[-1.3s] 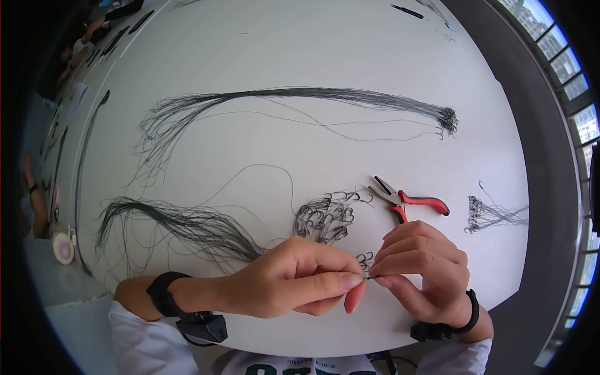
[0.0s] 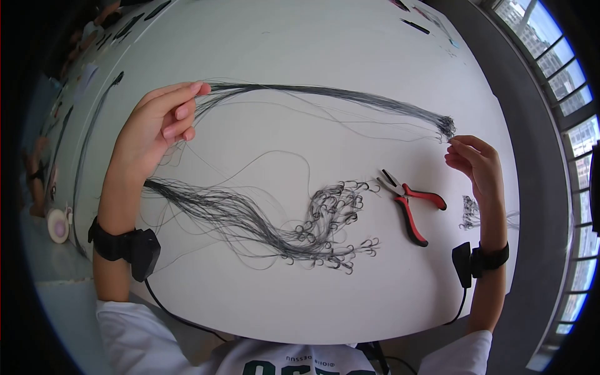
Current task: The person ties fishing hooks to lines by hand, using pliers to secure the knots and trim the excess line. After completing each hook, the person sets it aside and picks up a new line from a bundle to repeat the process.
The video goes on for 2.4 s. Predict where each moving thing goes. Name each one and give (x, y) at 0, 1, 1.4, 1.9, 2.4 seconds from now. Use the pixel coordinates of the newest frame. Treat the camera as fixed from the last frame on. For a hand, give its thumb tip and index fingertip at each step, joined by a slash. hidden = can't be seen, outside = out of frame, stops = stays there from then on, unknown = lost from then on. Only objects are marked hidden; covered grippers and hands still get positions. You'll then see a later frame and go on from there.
fishing hook with thin line: hidden (366, 186) (376, 219) (378, 218) (362, 243)
left hand: (192, 81)/(206, 92) (348, 197)/(350, 190) (357, 221)/(363, 215) (361, 218)/(366, 216) (344, 111)/(343, 161)
right hand: (457, 141)/(451, 140) (382, 197)/(385, 191) (384, 218)/(379, 213) (386, 226)/(385, 218) (378, 251)/(380, 248)

